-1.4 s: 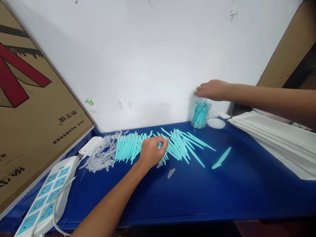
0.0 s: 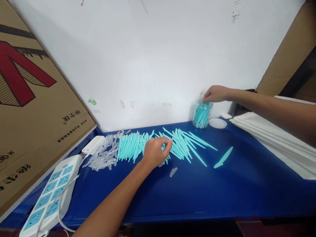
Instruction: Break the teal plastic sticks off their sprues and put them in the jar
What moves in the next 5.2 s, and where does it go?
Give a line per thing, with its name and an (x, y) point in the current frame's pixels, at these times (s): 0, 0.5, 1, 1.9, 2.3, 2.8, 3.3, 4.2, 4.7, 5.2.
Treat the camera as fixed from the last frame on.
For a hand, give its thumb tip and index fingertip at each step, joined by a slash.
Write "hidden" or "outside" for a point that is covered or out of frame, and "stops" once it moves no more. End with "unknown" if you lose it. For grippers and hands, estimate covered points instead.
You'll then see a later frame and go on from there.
teal plastic stick: (224, 157) (224, 157) (224, 157) (191, 142) (191, 140) (191, 144) (192, 137) (212, 99) hidden hidden
translucent plastic cap: (173, 172) (173, 172) (173, 172) (178, 160) (174, 144) (178, 148) (178, 138) hidden hidden hidden
left hand: (172, 141)/(165, 150) (172, 141)/(165, 150) (172, 139)/(165, 150) (179, 162)/(174, 164) (173, 147)/(171, 152) (176, 149)/(174, 154) (174, 140)/(173, 145) (167, 134)/(169, 142) (171, 137)/(171, 138) (174, 137)/(173, 144)
right hand: (203, 101)/(205, 102) (203, 95)/(206, 96) (206, 101)/(210, 103) (195, 145)/(197, 145) (194, 141)/(194, 142) (192, 145)/(192, 147) (194, 136)/(192, 138) (209, 97)/(205, 97) (208, 101)/(208, 102) (179, 142)/(175, 141)

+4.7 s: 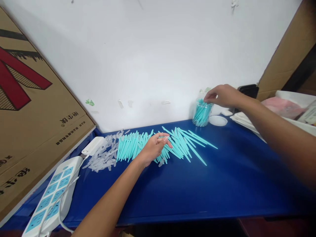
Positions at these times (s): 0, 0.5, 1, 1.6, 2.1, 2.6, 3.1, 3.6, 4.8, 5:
small bunch of teal sticks: hidden hidden hidden (200, 156) (204, 156) (194, 133) (195, 135) (197, 135) (191, 142) (190, 144)
left hand: (170, 137)/(170, 138) (172, 137)/(172, 144) (162, 134)/(162, 136) (165, 137)/(165, 139) (166, 137)/(166, 139) (167, 138)/(167, 140) (166, 137)/(166, 140) (167, 138)/(166, 144) (171, 143)/(171, 139) (174, 146)/(174, 142)
right hand: (207, 99)/(207, 99) (178, 142)/(174, 141) (183, 148)/(194, 147) (194, 148)/(199, 151) (194, 149)/(204, 154) (192, 133)/(192, 137) (192, 138)/(197, 138) (188, 138)/(197, 140) (191, 146)/(200, 151) (190, 149)/(198, 151)

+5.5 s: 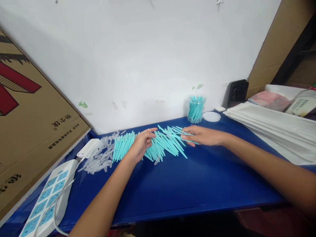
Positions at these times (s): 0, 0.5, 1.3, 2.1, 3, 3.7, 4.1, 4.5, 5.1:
small bunch of teal sticks: (188, 137) (191, 137) (191, 136) (188, 141) (193, 148) (192, 149) (190, 152) (190, 145) (188, 147)
translucent plastic cap: (157, 162) (157, 162) (157, 162) (157, 162) (157, 162) (157, 162) (157, 162) (157, 162) (163, 146)
left hand: (156, 137)/(158, 130) (159, 133)/(159, 131) (163, 138)/(161, 130) (161, 134)/(160, 129) (163, 138)/(165, 138) (163, 137)/(165, 138) (169, 140)/(170, 143) (163, 154)/(156, 153) (164, 146)/(164, 150)
right hand: (182, 139)/(190, 143) (182, 137)/(189, 140) (183, 136)/(190, 140) (185, 139)/(187, 149) (189, 146)/(195, 158) (189, 147)/(195, 159) (186, 148)/(193, 161) (186, 142)/(191, 155) (186, 144)/(190, 157)

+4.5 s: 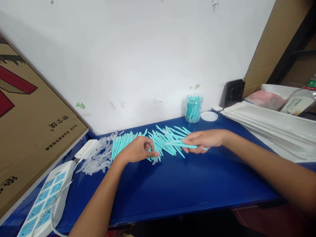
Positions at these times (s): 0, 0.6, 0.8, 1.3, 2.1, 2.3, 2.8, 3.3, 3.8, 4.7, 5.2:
small bunch of teal sticks: (187, 145) (184, 147) (184, 147) (185, 148) (185, 147) (185, 148) (183, 152) (182, 149) (165, 150) (168, 155) (194, 92)
translucent plastic cap: (155, 161) (160, 146) (164, 143) (169, 146) (168, 145) (168, 145) hidden hidden hidden hidden hidden
left hand: (161, 154)/(153, 153) (161, 146)/(161, 150) (164, 144)/(167, 148) (168, 147)/(168, 149) (166, 147)/(165, 150) (166, 147)/(165, 150) (170, 151)/(168, 154) (170, 145)/(168, 148) (157, 138)/(164, 133) (164, 140)/(159, 154) (155, 134)/(155, 133)
right hand: (182, 141)/(188, 154) (182, 144)/(187, 156) (182, 144)/(187, 156) (182, 145)/(187, 157) (183, 145)/(188, 156) (183, 145)/(188, 156) (180, 150)/(186, 160) (177, 146)/(183, 157) (164, 159)/(168, 165) (164, 166)/(168, 166) (198, 95)/(197, 99)

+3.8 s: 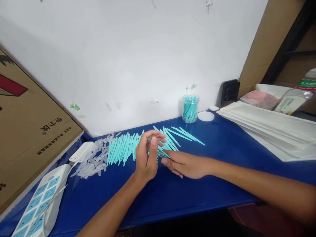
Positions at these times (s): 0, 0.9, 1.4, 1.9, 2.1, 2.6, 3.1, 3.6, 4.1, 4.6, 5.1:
clear plastic jar: (190, 109) (190, 109) (190, 109) (190, 109) (190, 109) (190, 109) (188, 111) (163, 140) (151, 136) (152, 136) (153, 138)
small bunch of teal sticks: (162, 152) (164, 157) (191, 93) hidden hidden hidden hidden hidden hidden hidden hidden
left hand: (154, 140)/(160, 135) (161, 141)/(155, 156) (151, 136)/(152, 134) (159, 139)/(159, 145) (159, 140)/(159, 147) (160, 141)/(160, 147) (161, 142)/(160, 148) (178, 158)/(160, 127) (171, 146)/(158, 129) (170, 146)/(158, 131) (170, 148)/(158, 132)
right hand: (161, 162)/(165, 167) (161, 168)/(165, 168) (195, 96)/(194, 100) unknown

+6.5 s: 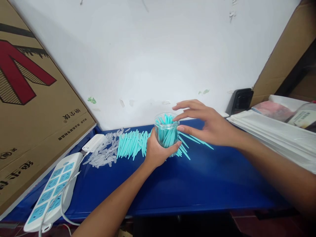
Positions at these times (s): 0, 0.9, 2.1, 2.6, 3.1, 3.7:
clear plastic jar: (167, 132) (170, 133) (173, 134) (176, 133) (197, 113) (197, 113)
left hand: (180, 142)/(166, 127) (181, 143)/(167, 129) (183, 146)/(169, 132) (185, 147)/(169, 126) (170, 137)/(167, 131) (139, 127)/(137, 128)
right hand: (180, 130)/(172, 122) (179, 131)/(173, 120) (175, 135)/(166, 120) (177, 134)/(175, 106) (193, 108)/(203, 97) (192, 137)/(201, 136)

